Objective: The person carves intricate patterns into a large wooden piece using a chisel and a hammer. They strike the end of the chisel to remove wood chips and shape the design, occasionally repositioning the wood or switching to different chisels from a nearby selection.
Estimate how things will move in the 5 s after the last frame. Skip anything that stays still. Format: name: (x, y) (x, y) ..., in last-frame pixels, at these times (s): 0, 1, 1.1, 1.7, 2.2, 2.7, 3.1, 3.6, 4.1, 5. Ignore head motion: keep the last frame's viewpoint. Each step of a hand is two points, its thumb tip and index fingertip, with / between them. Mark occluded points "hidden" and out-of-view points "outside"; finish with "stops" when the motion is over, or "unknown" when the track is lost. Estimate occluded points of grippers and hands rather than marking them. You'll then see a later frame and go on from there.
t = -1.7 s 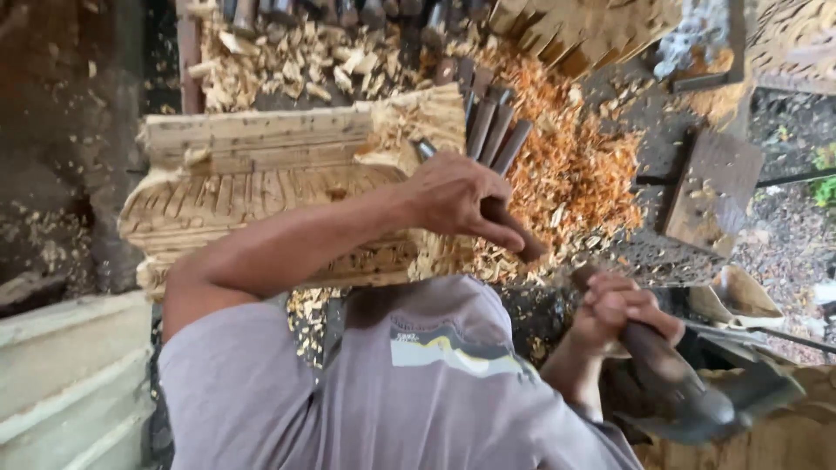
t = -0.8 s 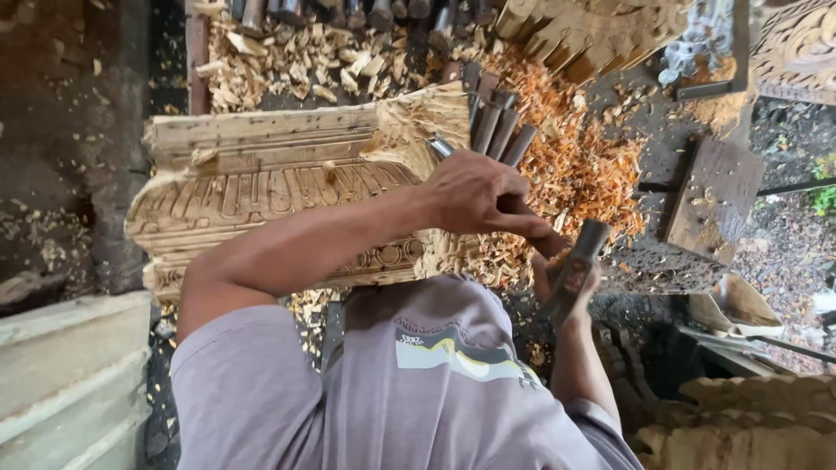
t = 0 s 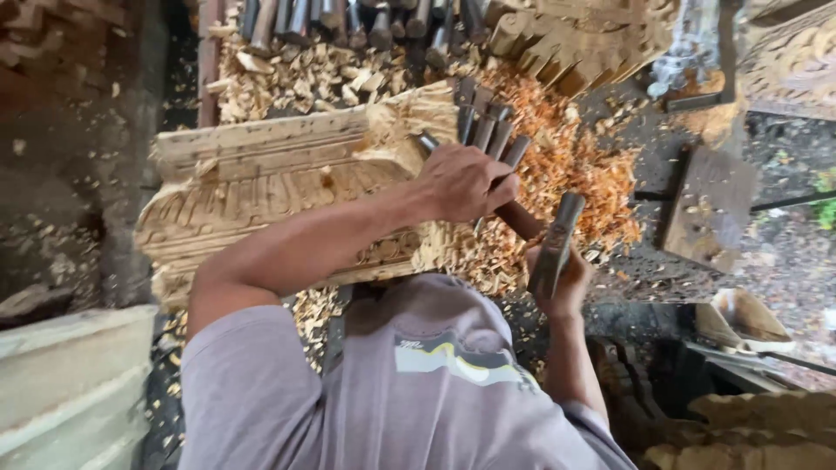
wooden-handled chisel: (481, 188) (491, 224) (496, 236) (480, 206) stops
claw hammer with dark handle: (553, 251) (575, 244) (586, 245) (568, 277) (588, 276) (555, 268) (550, 265) (544, 265) (540, 263) (511, 252)
left hand: (511, 187)/(487, 200) (527, 246)/(501, 231) (530, 270)/(505, 243) (528, 230)/(487, 217) (518, 199)/(484, 209) (521, 202)/(484, 206) (522, 209)/(485, 210) (520, 209)/(484, 209) (517, 208)/(482, 210) (524, 213)/(491, 209)
right hand: (549, 246)/(567, 241) (530, 257)/(546, 247) (541, 259)/(559, 250) (547, 254)/(555, 251) (556, 260)/(560, 260) (527, 263)/(534, 268) (516, 267)/(522, 273) (511, 270)/(516, 275) (509, 271)/(514, 274) (485, 253)/(487, 229)

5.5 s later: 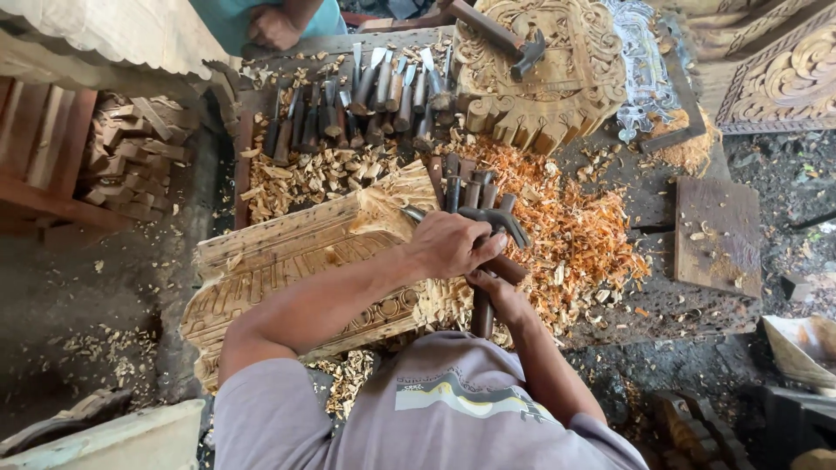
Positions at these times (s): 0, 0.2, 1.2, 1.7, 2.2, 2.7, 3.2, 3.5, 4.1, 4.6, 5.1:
wooden-handled chisel: (465, 244) (466, 241) (480, 262) (479, 240) (481, 240) (477, 239) (479, 245) (475, 239) (469, 226) (466, 219) (438, 205)
claw hammer with dark handle: (486, 261) (485, 255) (562, 268) (616, 294) (660, 332) (637, 344) (547, 304) (626, 340) (597, 286) (578, 283) (514, 261)
left hand: (502, 243)/(475, 253) (502, 243)/(480, 248) (510, 299)/(508, 261) (510, 268)/(485, 254) (513, 267)/(484, 254) (503, 238)/(491, 247) (502, 240)/(491, 247) (497, 232)/(483, 241) (491, 214)/(479, 226) (488, 207)/(473, 221) (473, 196)/(457, 209)
right hand: (471, 275)/(474, 259) (473, 272)/(472, 260) (527, 271)/(535, 264) (570, 286)/(589, 278) (608, 295)/(621, 295) (580, 293)/(581, 293) (541, 298)/(548, 294) (567, 289)/(583, 296) (558, 285)/(571, 286) (527, 268)/(534, 267) (482, 276)/(484, 264)

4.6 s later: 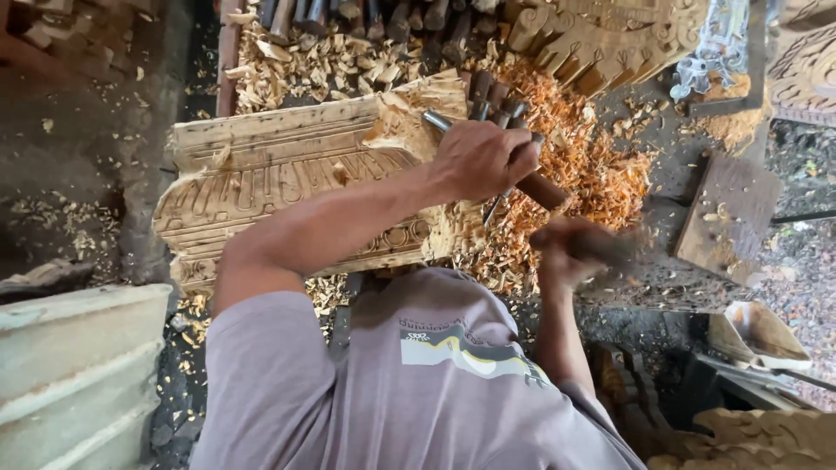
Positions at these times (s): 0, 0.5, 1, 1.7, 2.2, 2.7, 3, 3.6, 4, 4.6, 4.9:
wooden-handled chisel: (496, 159) (468, 137) (473, 131) (537, 223) (524, 172) (520, 162) (495, 145) (542, 178) (535, 163) (513, 143) (510, 132)
claw hammer with dark handle: (604, 248) (541, 215) (527, 206) (624, 259) (602, 246) (665, 235) (577, 211) (787, 318) (767, 281) (644, 207) (598, 190)
left hand: (527, 149)/(503, 162) (513, 133)/(489, 145) (513, 124)/(482, 134) (560, 257)/(546, 227) (570, 197)/(535, 179) (571, 177)/(531, 170) (553, 142)/(526, 151) (576, 206)/(540, 193) (573, 183)/(541, 172) (568, 155)/(534, 150) (566, 137)/(528, 137)
right hand: (550, 223)/(558, 223) (502, 226)/(506, 213) (493, 223)/(499, 201) (586, 268)/(617, 246) (630, 243)/(623, 241) (620, 233)/(628, 231) (565, 226)/(581, 209) (732, 269)/(771, 274) (709, 241)/(694, 247) (615, 220)/(625, 223) (585, 204)/(595, 205)

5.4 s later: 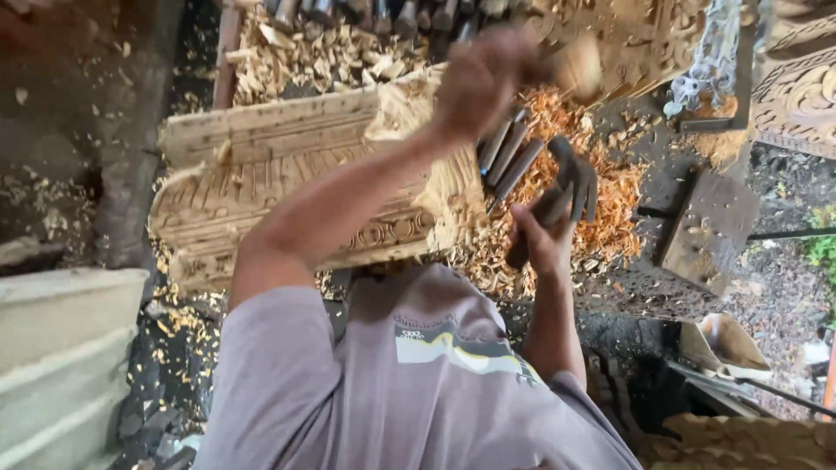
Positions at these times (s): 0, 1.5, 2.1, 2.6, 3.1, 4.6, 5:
large carved wooden block: (320, 180) (345, 222) (337, 197) (353, 184) (325, 172) stops
wooden-handled chisel: (522, 72) (114, 152) (416, 183) (452, 130) (538, 248) (554, 194) (559, 176)
claw hammer with dark handle: (555, 202) (559, 179) (599, 243) (600, 245) (598, 247) (617, 266) (632, 247)
left hand: (512, 46)/(524, 71) (132, 157)/(122, 159) (418, 191)/(445, 152) (458, 130)/(479, 130) (559, 268)/(571, 246) (591, 224)/(569, 205) (595, 208)/(563, 187)
right hand: (519, 211)/(531, 210) (512, 187)/(550, 141) (568, 222)/(570, 227) (571, 223)/(576, 233) (574, 242)/(588, 242) (640, 290)/(666, 291) (610, 252)/(628, 255)

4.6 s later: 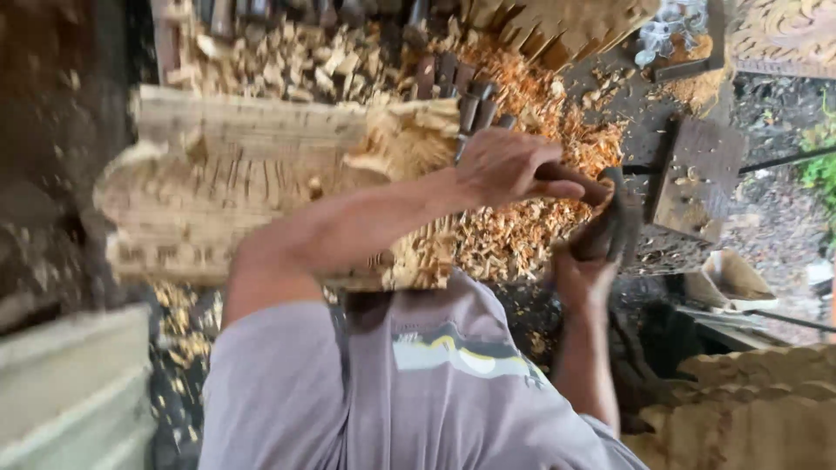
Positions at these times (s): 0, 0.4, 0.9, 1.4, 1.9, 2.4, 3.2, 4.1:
wooden-handled chisel: (529, 170) (531, 150) (521, 150) (543, 188) (539, 193) (529, 171) (519, 140) (500, 105)
claw hammer with dark handle: (605, 228) (618, 209) (740, 241) (794, 327) (736, 322) (751, 281) (751, 246) (579, 160)
left hand: (572, 198)/(546, 179) (574, 180)/(538, 160) (570, 173)/(532, 162) (579, 227)/(551, 200) (573, 236)/(551, 205) (572, 208)/(537, 187) (564, 171)/(526, 152) (553, 111)/(515, 114)
right hand: (631, 250)/(657, 247) (596, 217)/(614, 217) (670, 231)/(686, 233) (769, 300)/(798, 307) (686, 273)/(717, 278) (684, 247)/(718, 246) (621, 216)/(644, 214) (566, 188)/(575, 193)

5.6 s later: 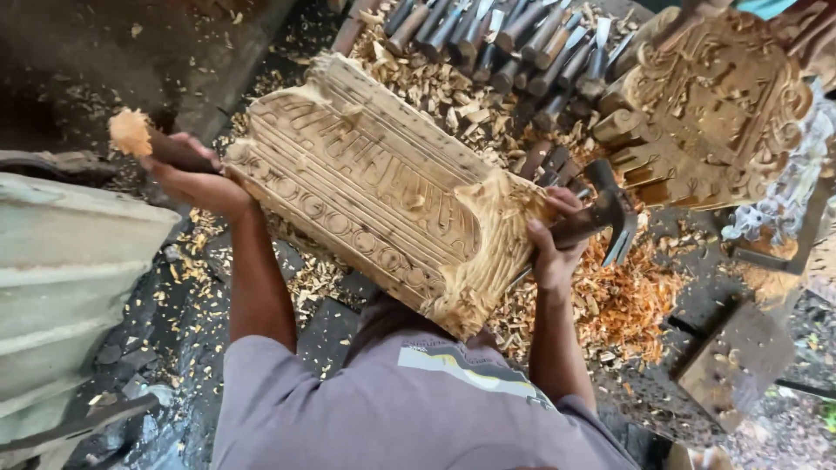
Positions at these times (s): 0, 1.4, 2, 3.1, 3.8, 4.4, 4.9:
large carved wooden block: (389, 196) (372, 187) stops
wooden-handled chisel: (172, 151) (352, 133) (543, 303) (580, 281) (570, 264) (581, 293) (581, 286)
claw hammer with dark handle: (590, 219) (587, 300) (607, 370) (664, 410) (639, 351) (639, 395) outside
left hand: (143, 167)/(188, 146) (353, 139)/(351, 149) (555, 321)/(570, 319) (598, 315)/(580, 290) (601, 302)/(572, 276) (607, 323)/(583, 300) (605, 327)/(583, 300)
right hand: (533, 229)/(550, 205) (551, 288)/(566, 272) (584, 333)/(593, 339) (645, 389)/(659, 392) (615, 359)/(626, 358) (603, 371)/(615, 378) outside

